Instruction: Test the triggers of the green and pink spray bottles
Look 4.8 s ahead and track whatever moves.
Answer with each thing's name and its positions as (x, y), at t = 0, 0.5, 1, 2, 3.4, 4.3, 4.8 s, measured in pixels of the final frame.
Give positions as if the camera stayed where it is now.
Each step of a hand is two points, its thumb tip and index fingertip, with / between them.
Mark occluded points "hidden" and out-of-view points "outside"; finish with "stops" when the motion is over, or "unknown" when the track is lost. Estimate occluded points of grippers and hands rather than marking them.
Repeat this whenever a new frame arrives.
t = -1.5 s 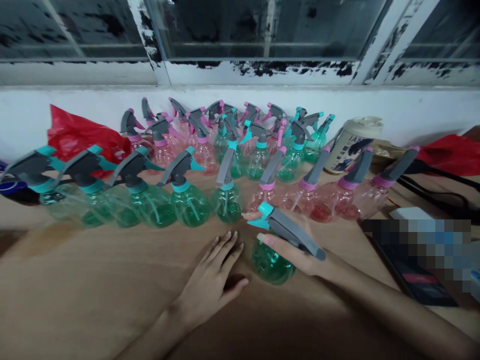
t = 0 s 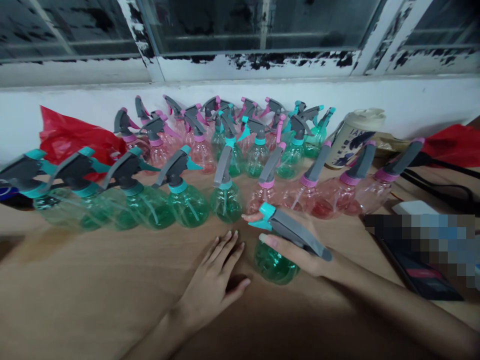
right hand: (263, 240)/(249, 221) (264, 241)/(252, 229) (266, 240)/(256, 239) (262, 244)/(247, 219) (262, 244)/(248, 220) (263, 243)/(252, 232) (263, 244)/(248, 220)

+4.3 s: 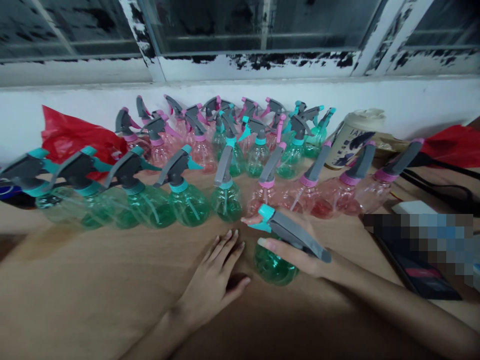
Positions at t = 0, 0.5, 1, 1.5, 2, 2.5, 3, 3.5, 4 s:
green spray bottle: (276, 253) (277, 256) (210, 291) (10, 339) outside (1, 234) (8, 220) stops
green spray bottle: (54, 202) (54, 202) (54, 202) (54, 202) (54, 202) (49, 222) (2, 258) (76, 317) (193, 283)
left hand: (245, 277)/(245, 245) (246, 278)/(246, 244) (235, 329)/(207, 266) (60, 346)/(27, 315) (4, 256)/outside unknown
right hand: (263, 241)/(252, 231) (263, 243)/(249, 219) (176, 299)/(172, 264) outside outside (23, 205)/(39, 195) outside outside (137, 300)/(153, 247)

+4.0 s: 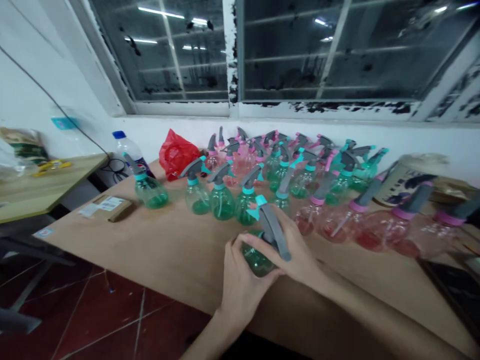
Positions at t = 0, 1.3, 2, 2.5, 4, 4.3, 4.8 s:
green spray bottle: (260, 250) (306, 244) stops
left hand: (274, 266)/(248, 234) (277, 276)/(270, 245) stops
right hand: (244, 238)/(250, 213) (295, 232)/(287, 220) (293, 234)/(285, 218) (292, 235)/(283, 216) (295, 233)/(285, 218) (295, 234)/(283, 216) (296, 232)/(294, 233)

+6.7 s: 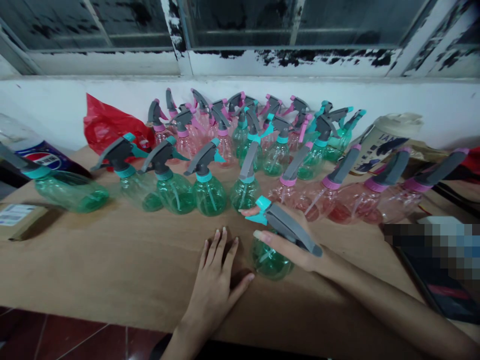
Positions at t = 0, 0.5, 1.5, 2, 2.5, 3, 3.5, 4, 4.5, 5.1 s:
green spray bottle: (273, 248) (272, 248) (273, 250) (272, 249) (233, 266) (131, 306) (83, 231) (95, 201) (98, 191) (98, 191)
green spray bottle: (134, 185) (134, 185) (134, 185) (134, 185) (134, 185) (134, 185) (134, 185) (132, 195) (114, 211) (161, 264)
left hand: (247, 272)/(239, 239) (246, 271)/(238, 239) (247, 272)/(239, 238) (247, 272)/(238, 239) (250, 298)/(225, 251) (172, 310)/(141, 274) (101, 241)/(67, 223) (107, 210)/(84, 193) (91, 211)/(72, 196) (163, 292)/(146, 246)
right hand: (258, 236)/(245, 218) (257, 237)/(244, 216) (257, 239)/(254, 236) (256, 238)/(244, 213) (212, 260)/(205, 235) (48, 356)/(70, 281) (56, 200)/(64, 176) (117, 177)/(116, 176) (99, 197)/(94, 197) (140, 260)/(82, 302)

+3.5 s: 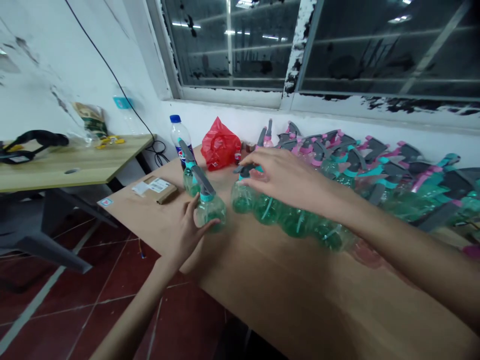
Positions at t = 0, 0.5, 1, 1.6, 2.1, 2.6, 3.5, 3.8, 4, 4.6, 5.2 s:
green spray bottle: (209, 206) (215, 187) (219, 179) stops
green spray bottle: (243, 193) (243, 190) (237, 199) (259, 255) (333, 287) (370, 300) (406, 302) stops
left hand: (216, 218)/(202, 197) (220, 195)/(210, 179) (215, 193)/(206, 179) (264, 281)/(257, 235) (350, 326)/(325, 266) (393, 343)/(343, 274) (338, 317)/(328, 268) stops
right hand: (242, 183)/(241, 168) (241, 174)/(238, 173) (235, 186)/(231, 185) (289, 246)/(266, 261) (352, 319)/(339, 238) (383, 278)/(374, 255) (404, 285)/(386, 264) (407, 280)/(405, 281) (407, 281)/(389, 266) (403, 280)/(391, 262) (402, 283)/(392, 268)

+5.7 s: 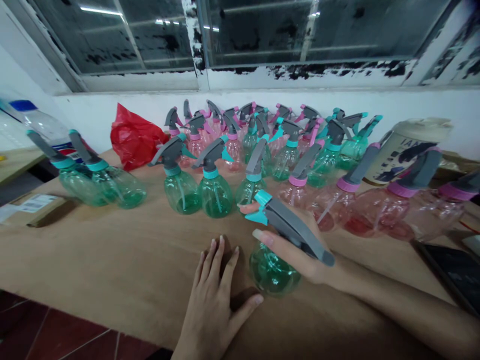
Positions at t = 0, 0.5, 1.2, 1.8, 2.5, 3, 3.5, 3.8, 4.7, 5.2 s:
left hand: (253, 292)/(238, 249) (252, 291)/(238, 248) (252, 291)/(238, 250) (252, 290)/(238, 249) (251, 291)/(237, 250) (250, 289)/(238, 250) (251, 291)/(238, 249) (252, 291)/(238, 250) (250, 290)/(237, 251) (266, 312)/(243, 250)
right hand: (258, 236)/(247, 221) (258, 235)/(261, 242) (260, 233)/(253, 230) (259, 234)/(257, 237) (258, 235)/(253, 236) (259, 234)/(246, 219) (259, 234)/(245, 216) (260, 235)/(246, 220) stops

